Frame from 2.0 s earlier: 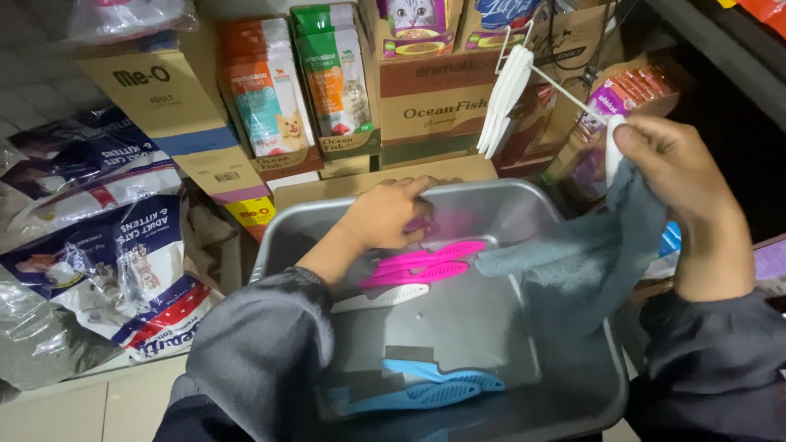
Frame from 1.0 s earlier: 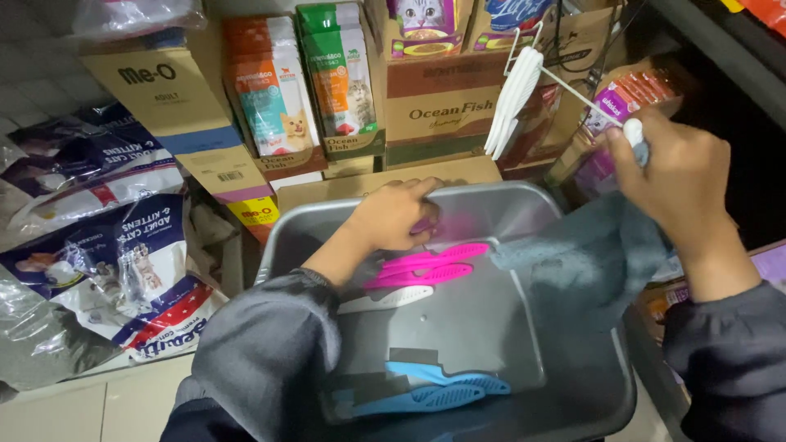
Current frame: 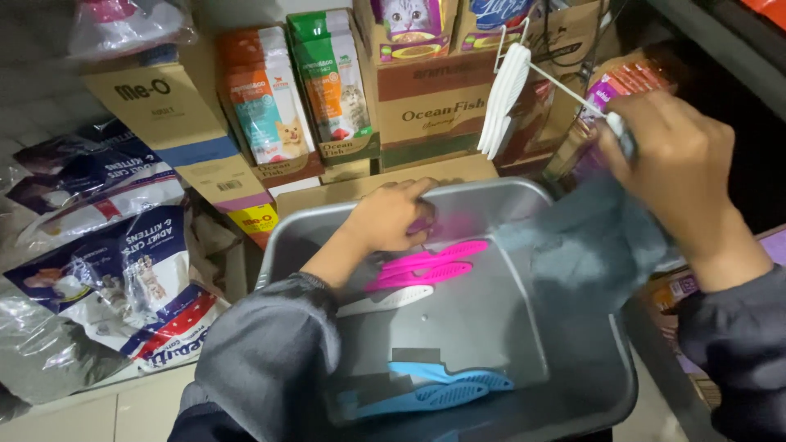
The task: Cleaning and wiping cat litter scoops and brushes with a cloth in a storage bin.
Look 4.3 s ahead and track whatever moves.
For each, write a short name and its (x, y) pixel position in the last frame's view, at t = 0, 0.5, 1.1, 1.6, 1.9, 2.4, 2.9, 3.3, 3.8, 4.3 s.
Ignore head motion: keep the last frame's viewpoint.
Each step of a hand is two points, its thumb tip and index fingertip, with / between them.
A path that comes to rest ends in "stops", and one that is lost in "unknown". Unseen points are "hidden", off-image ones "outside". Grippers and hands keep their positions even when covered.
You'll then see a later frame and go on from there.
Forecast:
gray-blue cloth: (589, 239) (516, 251) (442, 264) (456, 243) (458, 237) (464, 222) (443, 224) (418, 205) (433, 219) (439, 195)
white flea comb: (617, 128) (509, 137) (408, 145) (379, 135) (394, 143) (419, 172) (411, 154) (380, 135) (368, 129) (343, 119)
left hand: (427, 235)/(426, 227) (427, 233)/(432, 223) (417, 153)/(416, 138) (384, 152)/(398, 143) (397, 155)/(412, 149) (413, 172)/(429, 166) (410, 165)/(425, 167) (382, 144)/(399, 142) (369, 134)/(388, 132) (351, 130)/(371, 123)

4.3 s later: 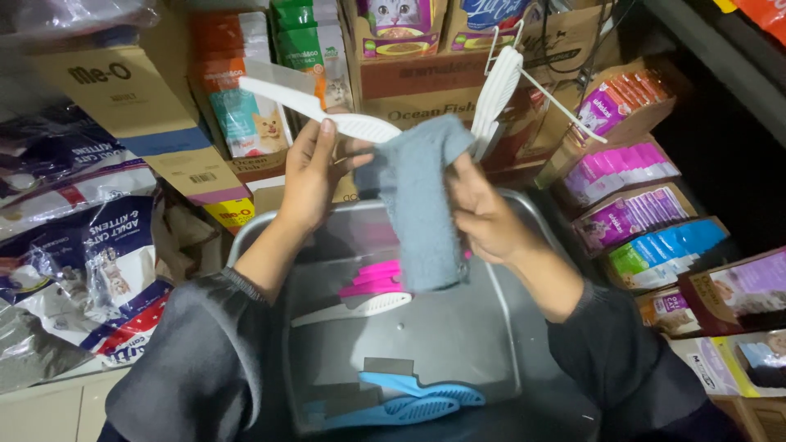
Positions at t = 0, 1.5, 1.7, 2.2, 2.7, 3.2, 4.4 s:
gray-blue cloth: (420, 196) (428, 229) (434, 229) (430, 242) (436, 244) (442, 247) (446, 243)
white flea comb: (322, 112) (423, 144) (434, 140) (398, 168) (376, 158) (400, 171) (371, 145)
left hand: (329, 124)/(352, 117) (422, 212)/(411, 204) (425, 209)/(403, 204) (410, 178)/(410, 179) (380, 149)/(385, 165) (423, 193)/(419, 185) (411, 181)/(413, 141)
right hand: (440, 222)/(448, 141) (444, 188)/(438, 191) (452, 181)/(450, 196) (427, 194)/(431, 213) (435, 188)/(433, 196) (424, 221)/(417, 187) (442, 194)/(438, 205)

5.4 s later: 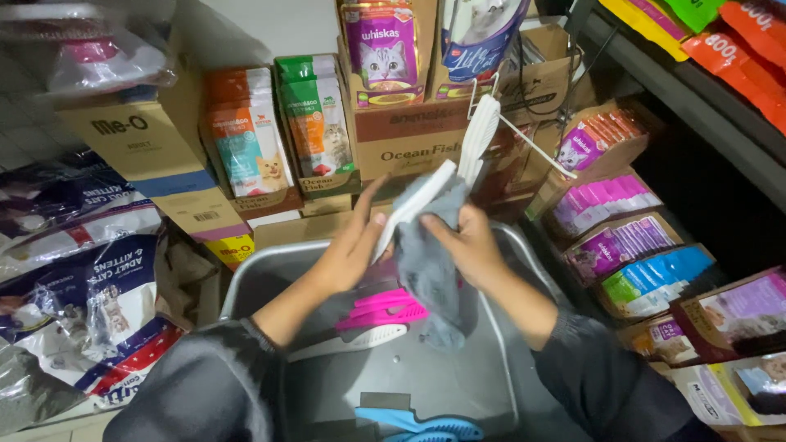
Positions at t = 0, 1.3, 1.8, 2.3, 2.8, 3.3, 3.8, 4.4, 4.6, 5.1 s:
gray-blue cloth: (430, 258) (443, 261) (439, 260) (425, 264) (430, 258) (434, 250) (444, 214) (452, 199) (456, 199) (443, 231)
white flea comb: (413, 206) (421, 218) (427, 204) (423, 213) (427, 212) (428, 207) (439, 239) (445, 272) (449, 280) (427, 222)
left hand: (380, 217)/(384, 181) (395, 237)/(408, 208) (388, 226)/(391, 193) (404, 233)/(406, 192) (407, 246)/(386, 187) (404, 242)/(388, 218) (409, 265)/(397, 238) (416, 292)/(411, 260) (418, 299)/(414, 268) (402, 249)/(390, 226)
right hand: (431, 225)/(429, 208) (449, 206)/(453, 207) (461, 194)/(458, 198) (425, 219)/(436, 197) (442, 202)/(446, 187) (475, 189)/(462, 170) (511, 181)/(481, 167) (522, 167)/(475, 149) (523, 171)/(488, 150) (482, 206)/(473, 173)

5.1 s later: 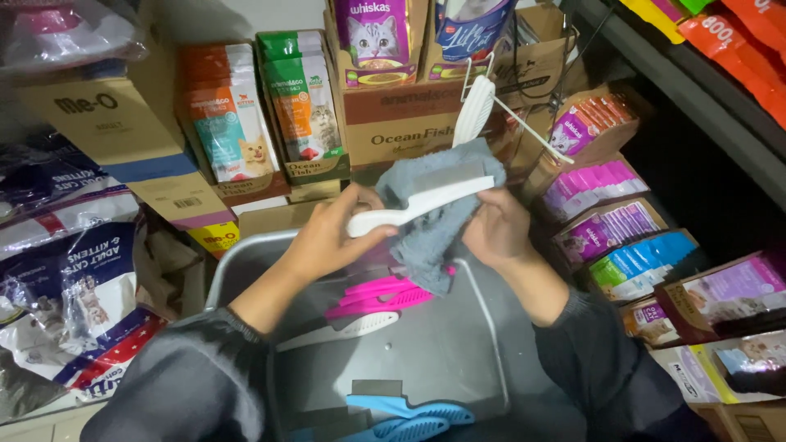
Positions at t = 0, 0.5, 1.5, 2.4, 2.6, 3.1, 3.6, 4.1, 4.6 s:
gray-blue cloth: (436, 215) (433, 220) (436, 220) (437, 218) (438, 218) (438, 212) (451, 186) (438, 217) (442, 212)
white flea comb: (420, 205) (420, 204) (418, 199) (425, 211) (419, 199) (409, 186) (426, 219) (417, 202) (409, 187)
left hand: (395, 233)/(382, 209) (396, 227)/(384, 209) (393, 223)/(379, 205) (397, 238)/(383, 217) (391, 228)/(376, 207) (384, 218)/(367, 199) (398, 243)/(387, 223) (392, 226)/(379, 209) (384, 213)/(373, 199)
right hand: (476, 189)/(466, 155) (474, 189)/(462, 157) (476, 190)/(463, 158) (487, 188)/(461, 171) (489, 183)/(468, 158) (486, 178)/(469, 155) (508, 170)/(486, 154) (493, 171)/(474, 155) (493, 175)/(479, 152)

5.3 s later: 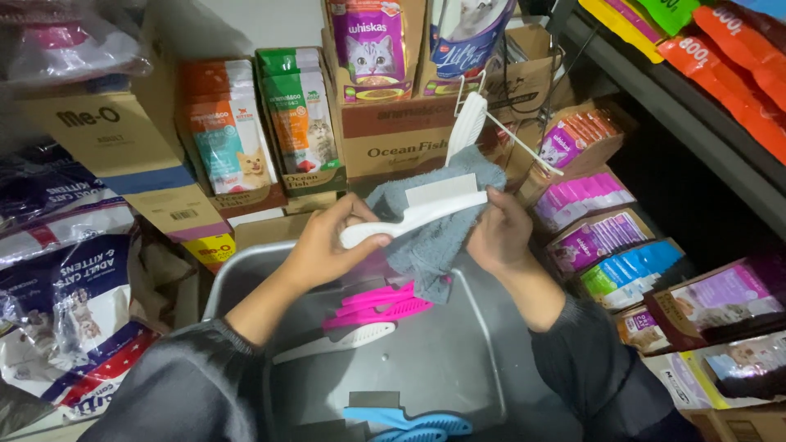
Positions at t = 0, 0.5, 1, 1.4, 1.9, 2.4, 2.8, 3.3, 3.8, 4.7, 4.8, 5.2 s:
gray-blue cloth: (432, 231) (433, 231) (430, 230) (432, 229) (431, 211) (431, 227) (427, 238) (439, 235) (406, 259) (436, 246) (436, 245) (463, 219)
white flea comb: (414, 216) (413, 217) (410, 207) (411, 209) (421, 226) (404, 196) (397, 230) (390, 229) (425, 214) (382, 219) (381, 227) (380, 326)
left hand: (389, 240)/(377, 226) (391, 239)/(378, 225) (384, 229)/(371, 215) (386, 232)/(373, 217) (392, 251)/(376, 231) (384, 230)/(359, 213) (390, 247)/(376, 230) (392, 243)/(372, 215) (401, 251)/(391, 223) (358, 209)/(362, 191) (364, 220)/(367, 203) (351, 329)/(366, 314)
right hand: (485, 183)/(467, 167) (481, 185)/(466, 164) (482, 187)/(469, 166) (483, 183)/(467, 166) (492, 187)/(479, 174) (476, 209)/(486, 213) (436, 207)/(446, 184) (467, 188)/(462, 182) (431, 211)/(425, 198) (430, 223)/(439, 222) (439, 224)/(447, 229) (471, 211)/(464, 209)

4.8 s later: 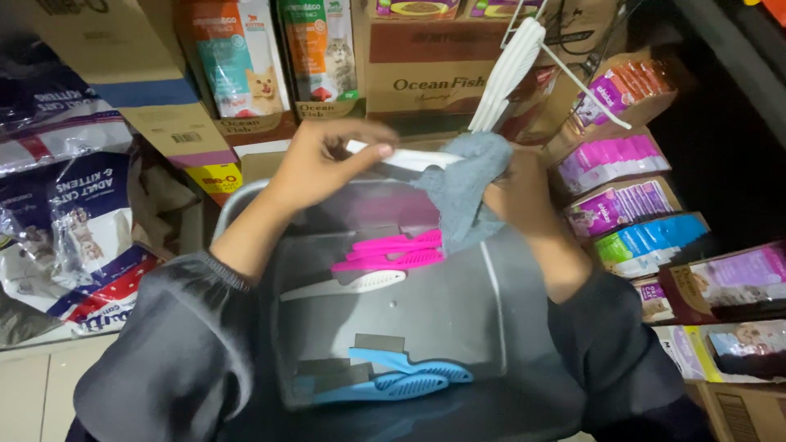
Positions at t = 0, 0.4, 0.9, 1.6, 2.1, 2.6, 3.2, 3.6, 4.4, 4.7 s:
gray-blue cloth: (464, 187) (499, 161) (504, 159) (489, 180) (490, 165) (500, 164) (542, 191) (571, 215) (598, 256) (583, 252)
white flea comb: (411, 157) (394, 266) (364, 270) (363, 317) stops
white flea comb: (510, 74) (510, 74) (510, 74) (510, 74) (529, 51) (573, 73) (598, 82) (644, 114) (649, 121) (649, 117)
left hand: (392, 148)/(398, 128) (363, 266)/(378, 253) (324, 281)/(336, 267) (429, 217)/(428, 193) (415, 202)/(410, 157) (415, 191)/(394, 163) (415, 189)/(405, 161) (412, 188)/(410, 159) (395, 195)/(395, 159) (395, 197)/(395, 160)
right hand: (472, 164)/(480, 171) (510, 153)/(502, 149) (539, 135)/(533, 119) (493, 113)/(557, 83) (509, 76)/(531, 70) (548, 88)/(564, 71) (577, 99)/(607, 97) (611, 129)/(636, 125) (610, 145)/(646, 143) (615, 135)/(653, 127)

